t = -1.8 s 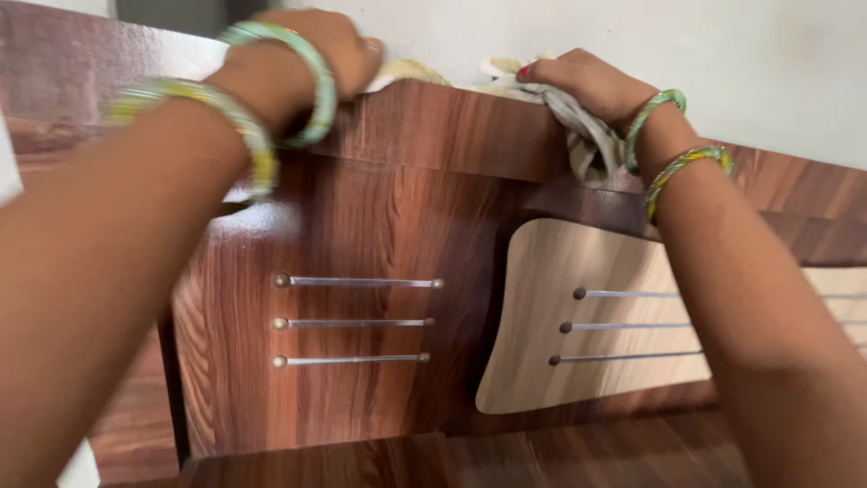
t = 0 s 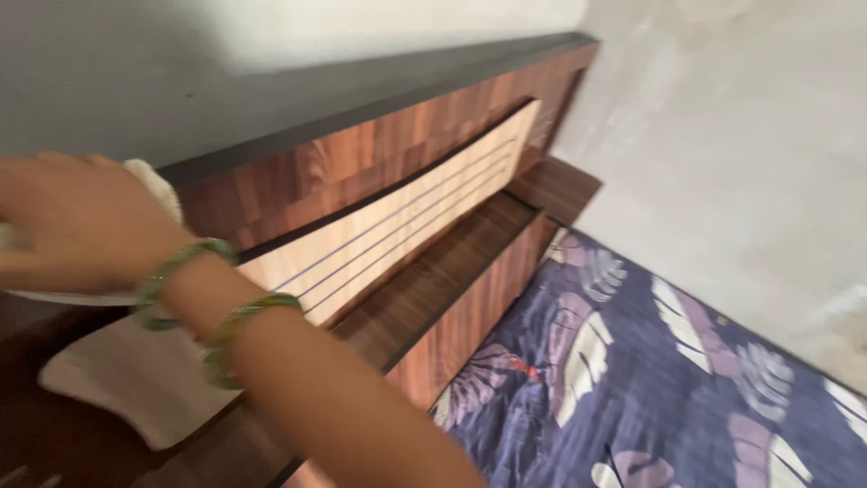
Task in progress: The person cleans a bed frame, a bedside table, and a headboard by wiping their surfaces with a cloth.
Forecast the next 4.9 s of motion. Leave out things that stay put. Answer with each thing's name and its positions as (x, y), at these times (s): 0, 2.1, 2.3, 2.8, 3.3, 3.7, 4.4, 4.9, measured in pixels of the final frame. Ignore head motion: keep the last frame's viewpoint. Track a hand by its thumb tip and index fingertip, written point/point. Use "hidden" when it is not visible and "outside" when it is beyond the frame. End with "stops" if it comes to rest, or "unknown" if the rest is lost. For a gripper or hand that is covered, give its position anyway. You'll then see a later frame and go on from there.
pale green striped cloth: (152, 192) (354, 85) (346, 113) (298, 107) (348, 108) (276, 121) (283, 125) (377, 117)
right hand: outside/(9, 203) (379, 105)/(380, 103) (377, 107)/(380, 99) (295, 95)/(306, 83) (350, 90)/(353, 84) (266, 111)/(283, 116) (280, 124)/(288, 119) (399, 140)/(389, 94)

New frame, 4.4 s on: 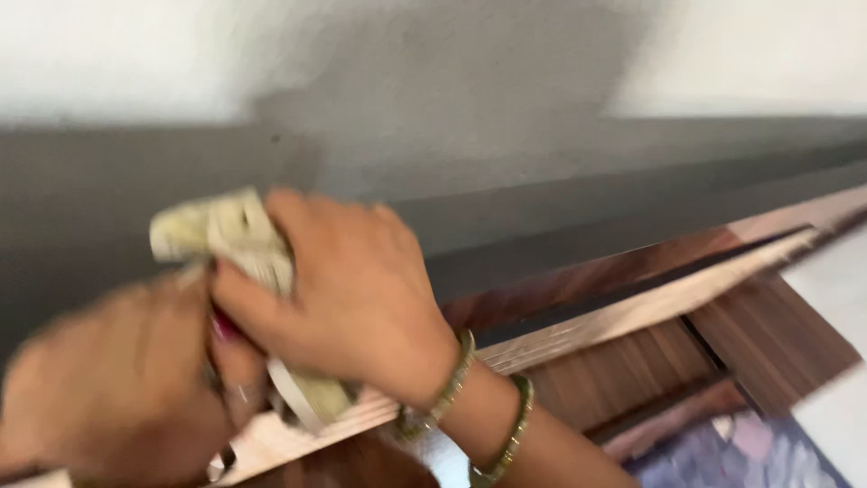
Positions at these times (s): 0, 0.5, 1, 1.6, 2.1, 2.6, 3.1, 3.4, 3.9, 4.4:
pale green striped cloth: (251, 264) (465, 264) (483, 268) (329, 403) (511, 352) outside outside outside (452, 454) (479, 392)
left hand: (227, 309)/(201, 266) (449, 307)/(392, 253) (453, 311)/(421, 246) (314, 428)/(279, 408) (454, 363)/(459, 341) outside/(400, 471) outside outside/(334, 479) (493, 460)/(494, 442) (458, 394)/(445, 383)
right hand: (228, 273)/(281, 243) (489, 314)/(497, 241) (515, 325)/(511, 288) (338, 425)/(338, 375) (524, 350)/(498, 318) outside/(475, 448) outside outside/(369, 478) (502, 450)/(504, 414) (537, 359)/(528, 338)

